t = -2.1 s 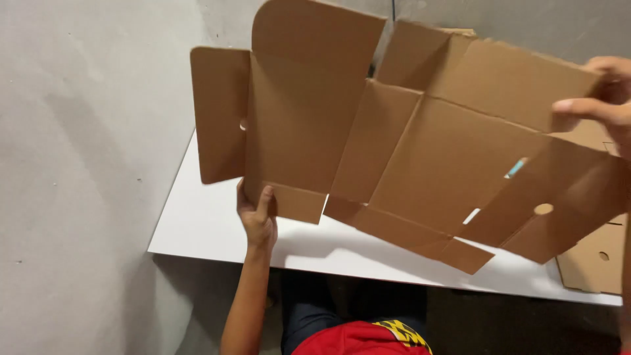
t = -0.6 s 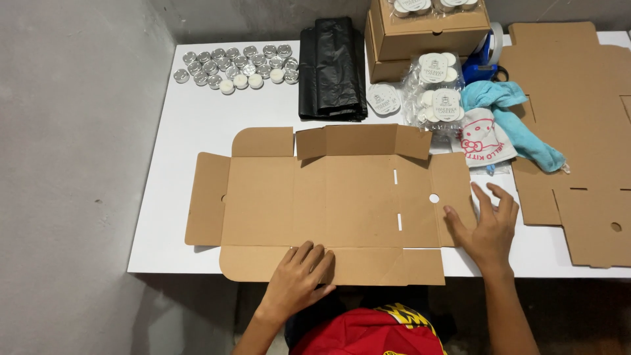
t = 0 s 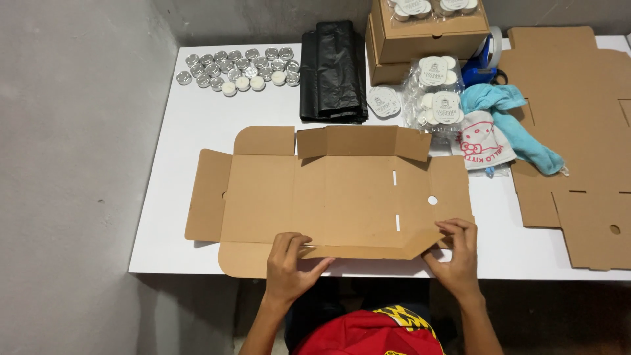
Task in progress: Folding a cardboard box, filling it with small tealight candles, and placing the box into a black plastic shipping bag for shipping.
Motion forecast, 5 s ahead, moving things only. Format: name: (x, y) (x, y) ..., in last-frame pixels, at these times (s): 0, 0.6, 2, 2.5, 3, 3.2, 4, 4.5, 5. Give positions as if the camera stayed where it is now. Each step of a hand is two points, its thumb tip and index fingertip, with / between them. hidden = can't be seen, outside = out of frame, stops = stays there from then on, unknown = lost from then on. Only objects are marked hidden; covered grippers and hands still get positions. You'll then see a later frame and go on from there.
brown cardboard mailer box: (327, 202) (324, 196) (321, 189) (322, 188) (322, 187) (323, 189) (326, 219) stops
left hand: (333, 256)/(309, 242) (326, 241)/(280, 217) (320, 229)/(297, 211) (321, 227)/(316, 219) (321, 228)/(316, 227) (323, 233)/(316, 234) (340, 269)/(330, 258) (291, 217)/(279, 200) (337, 149)/(336, 134)
right hand: (423, 250)/(439, 222) (409, 221)/(402, 215) (402, 161)/(417, 131) (407, 163)/(400, 148) (418, 166)/(458, 157) (445, 186)/(477, 172) (422, 282)/(441, 219) (425, 256)/(434, 231) (426, 257)/(434, 232)

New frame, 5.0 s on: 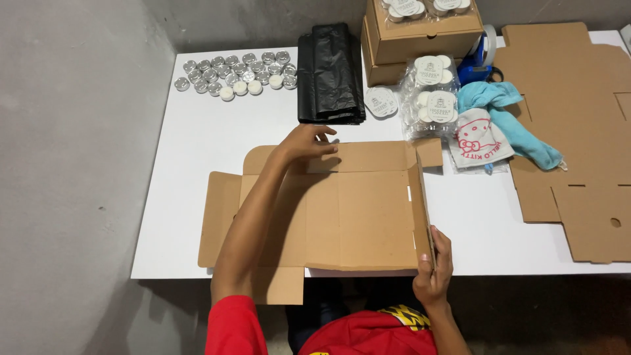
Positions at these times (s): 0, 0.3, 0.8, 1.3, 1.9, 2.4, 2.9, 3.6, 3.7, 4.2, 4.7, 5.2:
brown cardboard mailer box: (330, 217) (332, 216) (328, 228) (332, 223) (330, 229) (334, 230) (334, 232) (323, 212) (324, 214) (319, 217) (326, 203) (328, 202)
left hand: (335, 150)/(334, 135) (333, 149)/(346, 142) (318, 159)/(334, 150) (375, 145)/(388, 133) (375, 147)/(403, 136) (396, 143)/(406, 138) (396, 141)/(408, 145) (370, 125)/(384, 117) (347, 115)/(357, 110) (313, 260)/(295, 223) (288, 242)/(282, 220) (289, 240)/(285, 217)
right hand: (428, 254)/(435, 229) (432, 253)/(437, 229) (440, 254)/(440, 237) (439, 253)/(441, 232) (442, 253)/(441, 234) (451, 253)/(450, 237) (451, 245)/(454, 228) (395, 258)/(418, 218) (410, 243)/(418, 220) (408, 293)/(408, 230) (437, 233)/(420, 225) (442, 204)/(413, 200)

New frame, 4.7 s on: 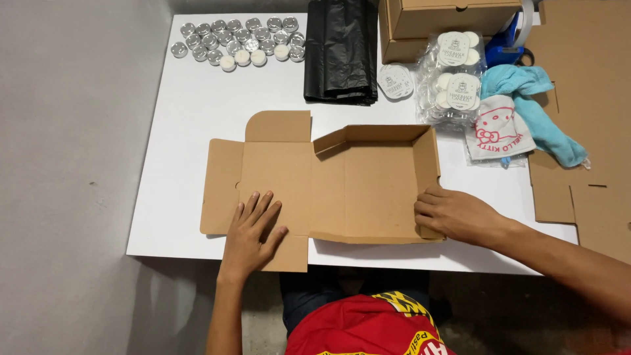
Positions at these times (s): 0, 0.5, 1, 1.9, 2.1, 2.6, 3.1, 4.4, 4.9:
clear pack of white tealights: (457, 92) (457, 92) (457, 92) (457, 92) (458, 89) (491, 101) (432, 165) (412, 218) (412, 218)
clear pack of white tealights: (456, 49) (456, 49) (456, 49) (456, 49) (456, 49) (456, 49) (456, 49) (456, 49) (485, 47)
right hand: (442, 226)/(424, 216) (451, 196)/(420, 191) (426, 168)/(423, 170) (479, 97)/(495, 87) (463, 91)/(483, 91) (510, 98)/(518, 93) (447, 156)/(431, 132) (474, 56)/(495, 56) (502, 46)/(516, 43)

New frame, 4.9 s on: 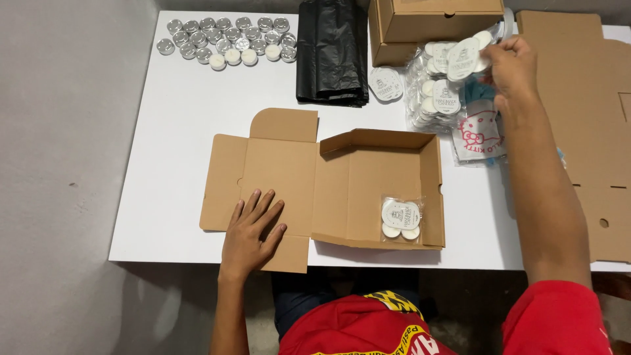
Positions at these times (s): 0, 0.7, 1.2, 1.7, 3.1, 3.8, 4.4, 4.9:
clear pack of white tealights: (468, 56) (402, 176) stops
clear pack of white tealights: (441, 98) (441, 98) (441, 98) (441, 98) (362, 217) stops
right hand: (484, 56)/(496, 53) (404, 170)/(380, 158) (387, 189)/(385, 187) (436, 74)/(445, 70) (365, 207)/(344, 202) (362, 181)/(359, 168) (434, 63)/(463, 59) (438, 63)/(462, 65)

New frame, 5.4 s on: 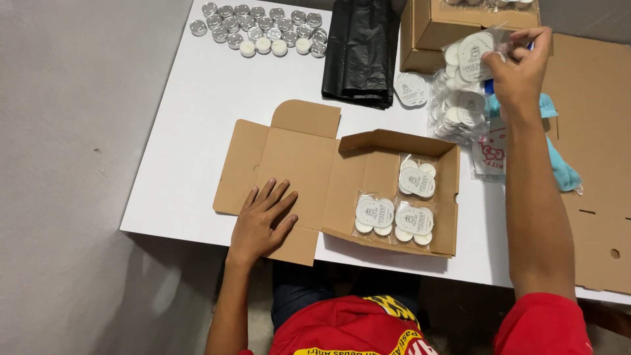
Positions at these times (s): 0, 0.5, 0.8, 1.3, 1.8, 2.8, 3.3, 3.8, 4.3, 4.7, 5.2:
clear pack of white tealights: (470, 57) (373, 169) (373, 168) (378, 172) stops
clear pack of white tealights: (463, 108) (463, 108) (463, 108) (463, 108) (466, 107) (413, 204) (416, 222) stops
clear pack of white tealights: hidden hidden hidden hidden hidden (462, 112) (462, 112) (462, 112) (462, 112) (461, 113) (476, 106)
right hand: (485, 58)/(509, 40) (379, 163)/(369, 150) (383, 167)/(368, 155) (375, 184)/(360, 182) (455, 94)/(495, 98) (401, 205)/(392, 202) (407, 231)/(402, 231) (367, 232)/(360, 224) (468, 93)/(496, 90) (469, 112)/(482, 111) (479, 107)/(495, 78)

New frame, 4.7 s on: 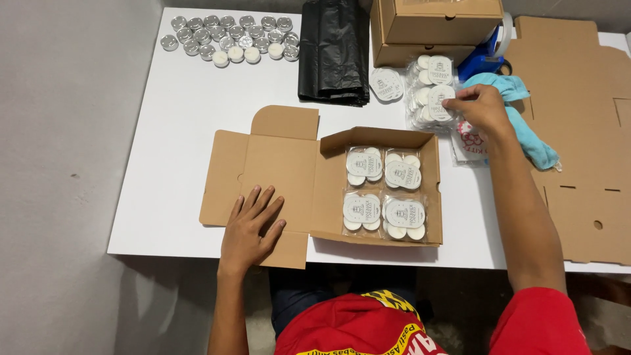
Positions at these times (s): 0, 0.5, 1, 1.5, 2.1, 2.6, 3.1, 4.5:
clear pack of white tealights: (436, 103) (446, 94) (406, 170) stops
clear pack of white tealights: hidden hidden (436, 106) (436, 106) (434, 108) (454, 104) (363, 164) (362, 164)
right hand: (444, 101)/(457, 99) (451, 95)/(463, 66) (407, 166)/(386, 153) (397, 174)/(392, 172) (433, 109)/(455, 107) (452, 109)/(465, 78) (364, 164)/(350, 145) (358, 179)/(342, 169)

